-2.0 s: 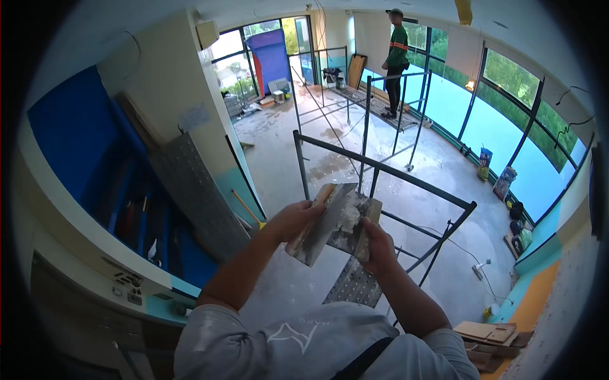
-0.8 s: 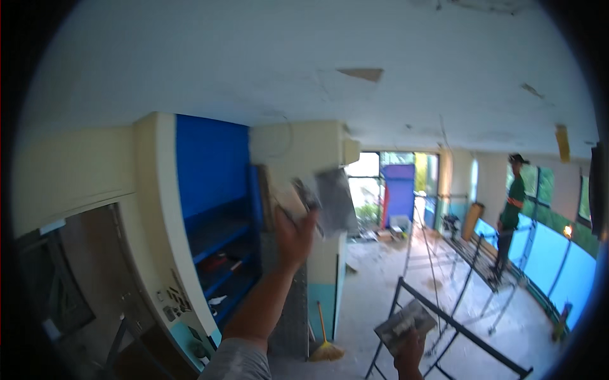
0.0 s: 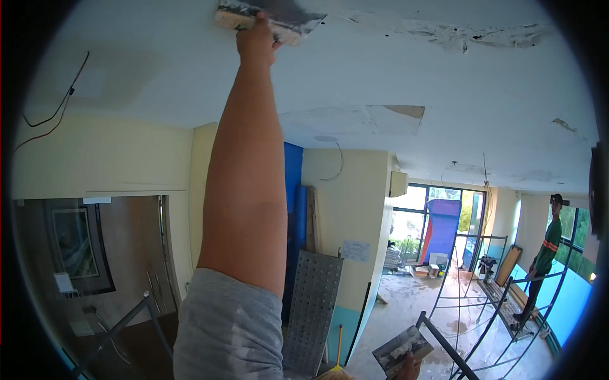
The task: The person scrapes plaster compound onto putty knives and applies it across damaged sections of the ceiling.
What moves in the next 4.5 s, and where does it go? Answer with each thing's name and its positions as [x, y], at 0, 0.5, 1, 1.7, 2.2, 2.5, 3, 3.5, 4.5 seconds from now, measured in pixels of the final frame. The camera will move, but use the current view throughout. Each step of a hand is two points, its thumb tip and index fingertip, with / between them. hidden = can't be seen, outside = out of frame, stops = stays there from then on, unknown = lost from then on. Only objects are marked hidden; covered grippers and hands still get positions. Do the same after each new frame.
wide putty knife with pale orange handle: [269, 17] [249, 17] [255, 24] [226, 10] [209, 40] [246, 43] [338, 362] [346, 345] [290, 195]
putty knife with tan wooden handle: [402, 351] [394, 350] [391, 355] [387, 357] [380, 360] [374, 363] [360, 371] [411, 350] [382, 336]
left hand: [263, 13]/[260, 22] [243, 22]/[236, 30] [249, 26]/[250, 36] [217, 17]/[213, 30] [203, 43]/[196, 60] [238, 49]/[217, 46] [344, 350]/[333, 350] [339, 347]/[333, 332] [285, 204]/[264, 186]
right hand: [409, 355]/[409, 352] [396, 362]/[403, 350] [392, 363]/[396, 357] [386, 367]/[392, 359] [388, 366]/[386, 359] [384, 365]/[379, 360] [369, 368]/[359, 367] [420, 353]/[420, 347] [390, 343]/[394, 332]

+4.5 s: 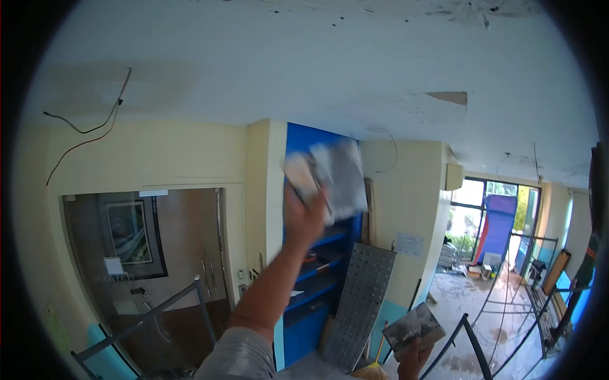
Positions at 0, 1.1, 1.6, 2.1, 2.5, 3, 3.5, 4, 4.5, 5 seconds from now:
wide putty knife with pale orange handle: [329, 182] [246, 13] [214, 36] outside [134, 49] [282, 345] [277, 327] [285, 340] [282, 302] [296, 333]
putty knife with tan wooden handle: [413, 332] [393, 335] [379, 336] [361, 333] [348, 343] [316, 352] [316, 343] [333, 326] [326, 347] [360, 337]
left hand: [325, 190]/[306, 174] [232, 15]/[230, 27] [208, 44]/[195, 53] [172, 1]/[147, 7] [126, 51]/[108, 63] [287, 334]/[280, 332] [269, 340]/[265, 329] [274, 351]/[283, 342] [274, 295]/[275, 291] [295, 327]/[291, 319]
right hand: [419, 340]/[426, 329] [396, 343]/[400, 337] [383, 343]/[386, 336] [367, 339]/[370, 328] [354, 347]/[359, 340] [327, 345]/[319, 343] [327, 341]/[323, 338] [341, 328]/[344, 324] [340, 342]/[338, 342] [373, 335]/[365, 331]

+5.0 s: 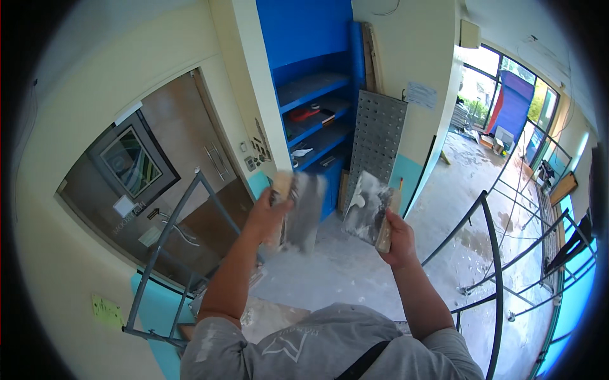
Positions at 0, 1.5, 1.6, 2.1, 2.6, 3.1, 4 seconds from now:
putty knife with tan wooden handle: [372, 211] [271, 214] [269, 214] [302, 196] [308, 196] [290, 199] [276, 209]
right hand: [388, 210]/[378, 203] [281, 216]/[279, 198] [279, 216]/[277, 199] [306, 199]/[308, 186] [315, 194]/[318, 187] [298, 197]/[297, 189] [283, 206]/[283, 195]

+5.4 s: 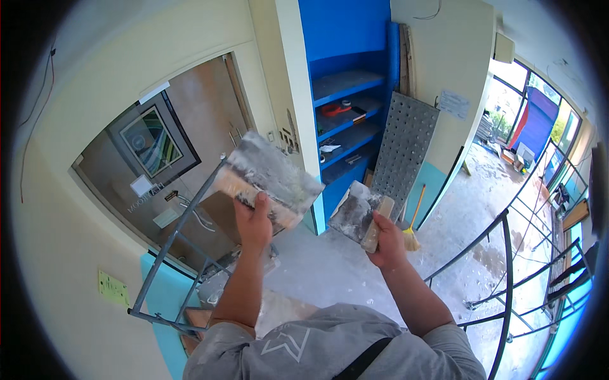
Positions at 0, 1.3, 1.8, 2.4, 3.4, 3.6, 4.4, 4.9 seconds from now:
wide putty knife with pale orange handle: [268, 181] hidden hidden hidden hidden [161, 178] [258, 250] [255, 215]
putty knife with tan wooden handle: [362, 216] [277, 226] [279, 208] [272, 210] [312, 217] [323, 220] [327, 230] [306, 251]
right hand: [374, 213]/[368, 207] [288, 233]/[288, 210] [287, 215]/[295, 194] [282, 216]/[286, 198] [323, 221]/[327, 212] [332, 217]/[331, 208] [326, 229]/[312, 237] [315, 242]/[300, 251]

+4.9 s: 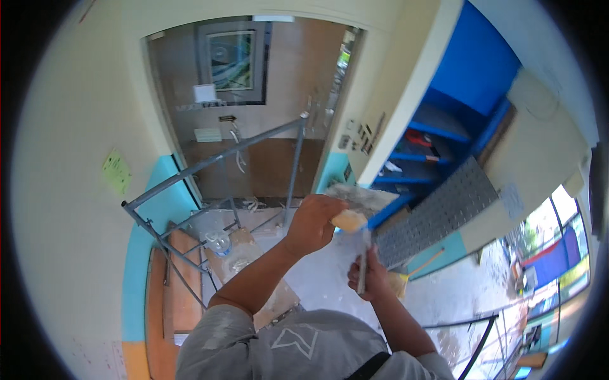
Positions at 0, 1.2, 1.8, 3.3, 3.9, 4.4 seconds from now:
wide putty knife with pale orange handle: [357, 204] [298, 231] [287, 217] hidden hidden [226, 300]
putty knife with tan wooden handle: [364, 258] [341, 235] [353, 203] [357, 212] [336, 224] [376, 281]
left hand: [336, 221]/[340, 207] [284, 252]/[283, 237] [279, 238]/[292, 227] unknown
right hand: [376, 255]/[360, 256] [339, 227]/[335, 225] [350, 223]/[361, 206] [371, 219]/[370, 214] [344, 236]/[349, 221] [380, 278]/[385, 275]

